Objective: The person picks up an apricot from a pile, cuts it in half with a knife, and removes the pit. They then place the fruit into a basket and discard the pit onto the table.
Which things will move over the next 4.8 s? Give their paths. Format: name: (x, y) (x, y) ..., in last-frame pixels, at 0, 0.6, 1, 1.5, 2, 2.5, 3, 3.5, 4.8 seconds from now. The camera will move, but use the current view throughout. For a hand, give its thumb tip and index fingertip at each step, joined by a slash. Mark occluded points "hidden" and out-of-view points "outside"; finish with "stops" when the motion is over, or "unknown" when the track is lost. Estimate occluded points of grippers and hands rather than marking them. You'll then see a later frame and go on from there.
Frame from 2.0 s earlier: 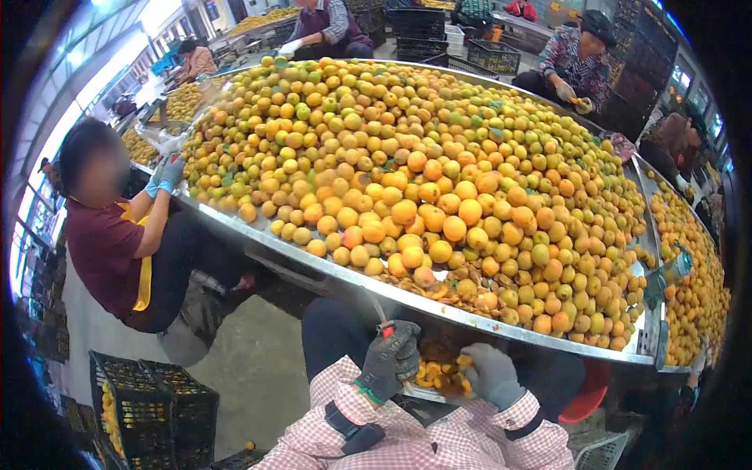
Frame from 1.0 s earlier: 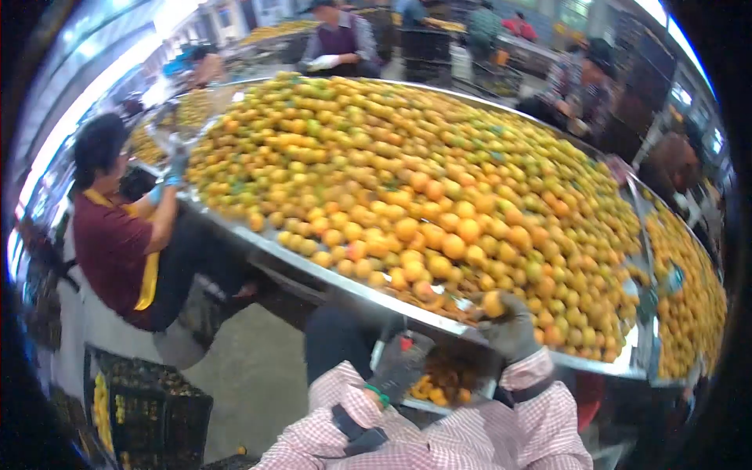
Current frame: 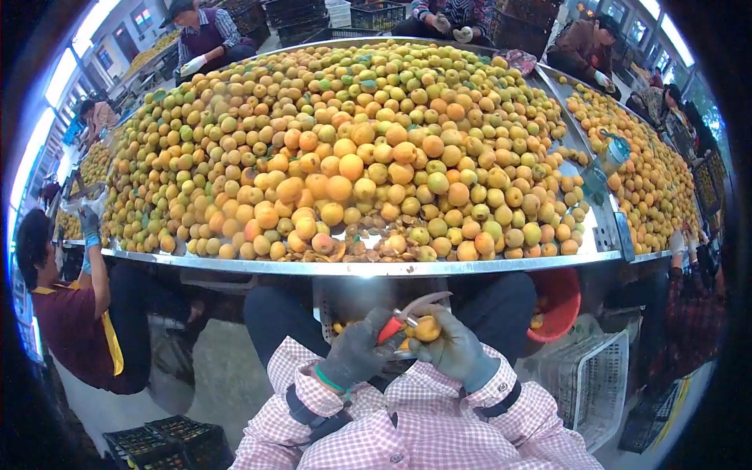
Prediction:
red-handled curved knife: (403, 316) (409, 337) (408, 361) (419, 340) (418, 343) (412, 340) (407, 353) (399, 327) (396, 342)
yellow apricot: (427, 329) (422, 342) (423, 350) (436, 345) (435, 344) (431, 345) (421, 352) (425, 327) (418, 336)
left hand: (400, 335)/(392, 320) (392, 354)/(388, 333) (408, 373)/(401, 360) (419, 369)/(403, 338) (417, 375)/(416, 355) (416, 362)/(406, 330) (409, 366)/(406, 347) (413, 346)/(401, 321) (408, 353)/(398, 323)
right hand: (432, 317)/(415, 310) (416, 353)/(413, 322) (409, 369)/(414, 330) (420, 349)/(420, 335) (419, 362)/(418, 329) (411, 358)/(413, 334) (404, 365)/(415, 334) (416, 343)/(419, 313) (405, 353)/(409, 312)

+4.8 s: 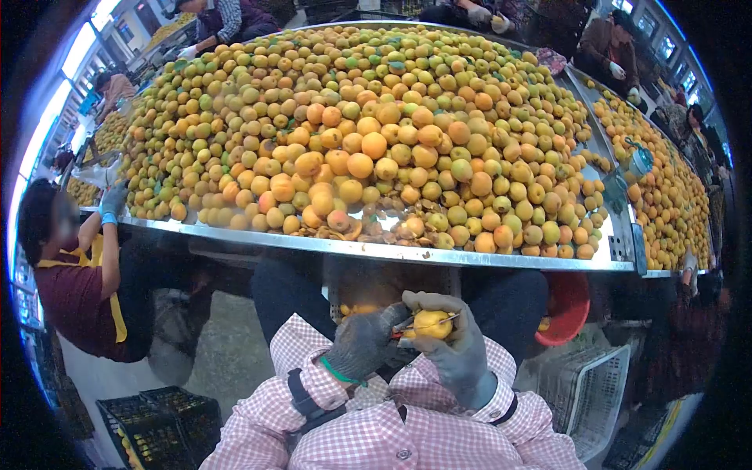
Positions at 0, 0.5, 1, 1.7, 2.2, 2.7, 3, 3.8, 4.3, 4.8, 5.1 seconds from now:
red-handled curved knife: (407, 329) (399, 314) (400, 315) (403, 310) (381, 320) (391, 320) (364, 297) (362, 278) (332, 275) (320, 289) (320, 294)
yellow apricot: (432, 324) (419, 303) (422, 307) (415, 300) (422, 312) (414, 328) (404, 317) (410, 337) (405, 339) (409, 340) (408, 345)
left hand: (418, 341)/(410, 309) (410, 338)/(403, 312) (399, 333)/(397, 307) (393, 320)/(387, 295) (401, 336)/(397, 302) (422, 356)/(419, 307) (410, 334)/(398, 287) (396, 300)/(390, 283) (370, 268)/(369, 249) (339, 275)/(344, 296) (343, 284)/(350, 299)
right hand: (417, 341)/(425, 299) (434, 316)/(412, 281) (412, 327)/(412, 286) (418, 301)/(404, 280) (416, 323)/(417, 292) (424, 323)/(412, 311) (411, 331)/(402, 313) (412, 317)/(396, 317) (404, 321)/(398, 315) (408, 334)/(398, 319) (398, 351)/(391, 331)

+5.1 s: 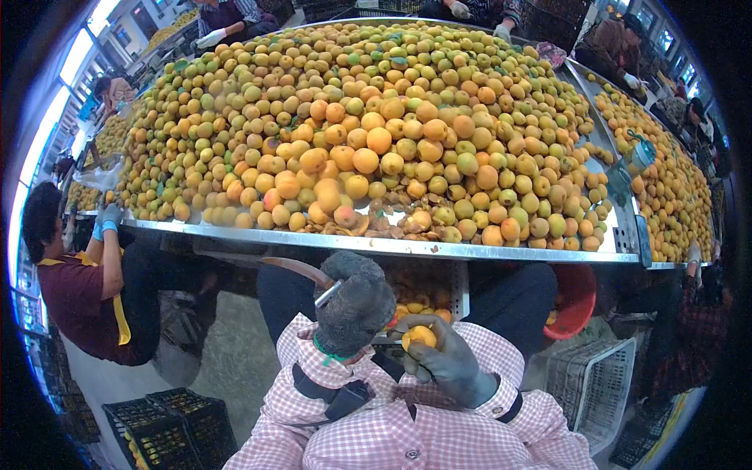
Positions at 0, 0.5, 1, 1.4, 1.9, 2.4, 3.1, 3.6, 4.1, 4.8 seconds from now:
red-handled curved knife: (331, 289) (346, 293) (349, 276) (301, 222) (299, 251) (331, 273) (418, 311) (427, 331) (428, 345) (398, 296)
yellow apricot: (419, 340) (415, 348) (413, 329) (415, 252) (410, 290) hidden hidden hidden hidden hidden
yellow apricot: hidden hidden hidden hidden hidden (430, 150) (446, 305) (460, 335) (446, 349) (458, 308)
left hand: (354, 278)/(361, 294) (375, 292)/(382, 292) (378, 261)/(382, 284) (316, 202)/(327, 210) (316, 235)/(319, 243) (356, 266)/(358, 268) (425, 335)/(415, 307) (432, 354)/(427, 328) (423, 358)/(421, 339) (417, 323)/(405, 284)
right hand: (410, 346)/(402, 326) (409, 352)/(398, 334) (401, 339)/(401, 313) (411, 235)/(403, 239) (400, 288)/(398, 288) (430, 176)/(424, 165) (424, 302)/(423, 292) (439, 358)/(436, 324) (421, 375)/(427, 338) (447, 327)/(443, 300)

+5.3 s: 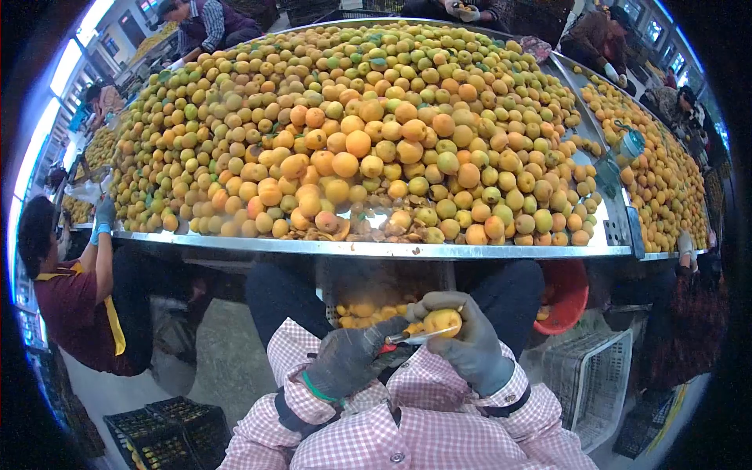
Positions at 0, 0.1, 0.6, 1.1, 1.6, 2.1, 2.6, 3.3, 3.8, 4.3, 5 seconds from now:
red-handled curved knife: (405, 338) (400, 343) (400, 333) (401, 316) (396, 309) (403, 299) (398, 288) (396, 312) (363, 304) (399, 335) (361, 282)
yellow apricot: (442, 323) (438, 330) (428, 327) (421, 305) (414, 304) (416, 290) (412, 277) (411, 315) (401, 334) (409, 334) (388, 309)
left hand: (399, 354)/(398, 317) (394, 355)/(396, 320) (395, 344)/(393, 316) (411, 339)/(397, 313) (397, 330)/(385, 309) (401, 318)/(395, 297) (391, 309)/(381, 292) (409, 342)/(398, 289) (403, 329)/(389, 277) (419, 364)/(427, 318) (382, 316)/(391, 297)
right hand: (430, 347)/(429, 302) (426, 354)/(424, 308) (413, 345)/(416, 303) (422, 324)/(407, 282) (411, 317)/(400, 283) (409, 304)/(411, 271) (419, 283)/(398, 261) (422, 295)/(398, 295) (420, 313)/(398, 317) (399, 328)/(398, 327) (417, 297)/(402, 282)

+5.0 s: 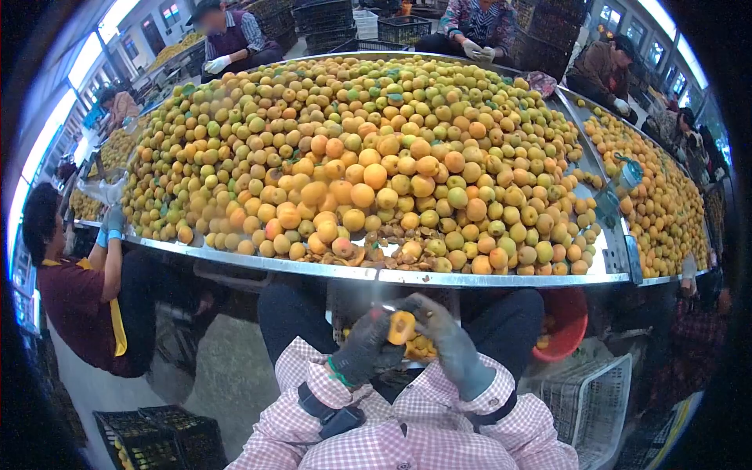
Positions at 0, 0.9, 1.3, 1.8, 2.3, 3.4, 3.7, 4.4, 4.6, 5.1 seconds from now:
red-handled curved knife: (377, 303) (355, 294) (360, 290) (355, 299) (349, 315) (356, 287) (355, 274) (304, 286) (318, 292) (359, 304)
yellow apricot: (401, 328) (403, 377) (425, 353) (419, 366) (418, 369) (412, 355) (406, 343) (412, 307) hidden hidden
left hand: (396, 334)/(404, 318) (381, 314)/(399, 312) (386, 292)/(397, 277) (370, 293)/(389, 289) (374, 313)/(388, 304) (380, 277)/(395, 277) (372, 264)/(383, 262) (317, 277)/(324, 278) (338, 288)/(345, 290) (378, 305)/(376, 299)
right hand: (428, 318)/(414, 305) (405, 358)/(379, 363) (404, 356)/(403, 343) (403, 373)/(404, 353) (404, 376)/(404, 358) (396, 358)/(407, 334) (398, 335)/(406, 319) (402, 301)/(404, 296) (446, 253)/(450, 231) (462, 246)/(450, 241)

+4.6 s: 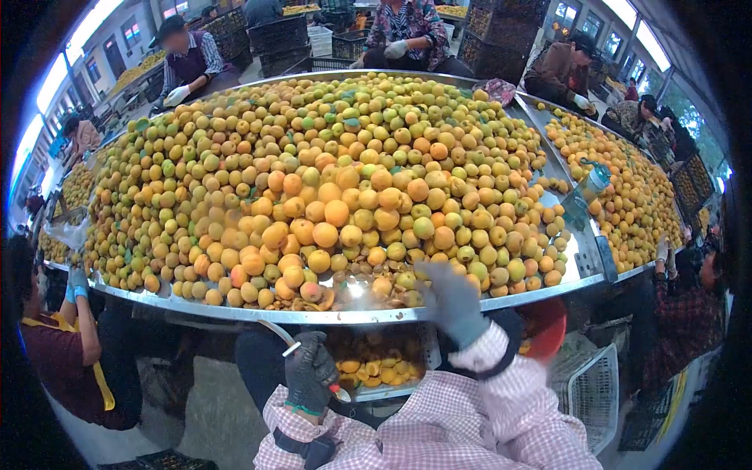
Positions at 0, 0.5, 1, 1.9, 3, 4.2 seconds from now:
red-handled curved knife: (294, 347) (336, 352) (385, 376) (391, 380) (393, 378) (401, 401)
yellow-orange apricot: hidden (428, 298) (409, 364) (415, 381) (410, 381) (440, 386)
left hand: (314, 340)/(321, 341) (356, 351)/(352, 344) (402, 386)/(387, 365) (389, 394)/(377, 381) (401, 401)/(389, 381) (391, 414)/(395, 386)
right hand: (418, 291)/(420, 269) (435, 287)/(421, 280) (391, 368)/(390, 358) (407, 403)/(407, 366) (399, 394)/(405, 361) (428, 412)/(429, 367)

